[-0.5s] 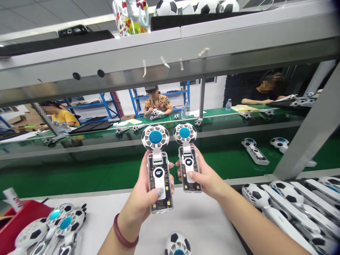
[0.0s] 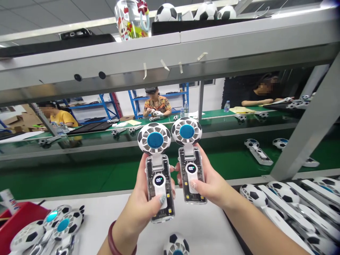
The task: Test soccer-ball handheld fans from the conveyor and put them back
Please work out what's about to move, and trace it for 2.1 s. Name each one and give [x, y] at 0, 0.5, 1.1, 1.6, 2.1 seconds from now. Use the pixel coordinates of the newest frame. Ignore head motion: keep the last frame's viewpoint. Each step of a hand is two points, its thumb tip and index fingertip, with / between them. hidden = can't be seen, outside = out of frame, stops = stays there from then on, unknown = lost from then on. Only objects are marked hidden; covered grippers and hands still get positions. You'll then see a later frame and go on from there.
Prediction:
soccer-ball handheld fan: [158, 171] [156, 172] [153, 173] [96, 220] hidden
soccer-ball handheld fan: [190, 160] [191, 162] [192, 163] [247, 169] [213, 148]
left hand: [163, 193]/[149, 153] [162, 195]/[146, 153] [160, 198]/[147, 156] [137, 185]/[133, 167] unknown
right hand: [191, 181]/[192, 142] [192, 188]/[192, 143] [194, 189]/[191, 144] [229, 172]/[222, 161] [206, 144]/[207, 145]

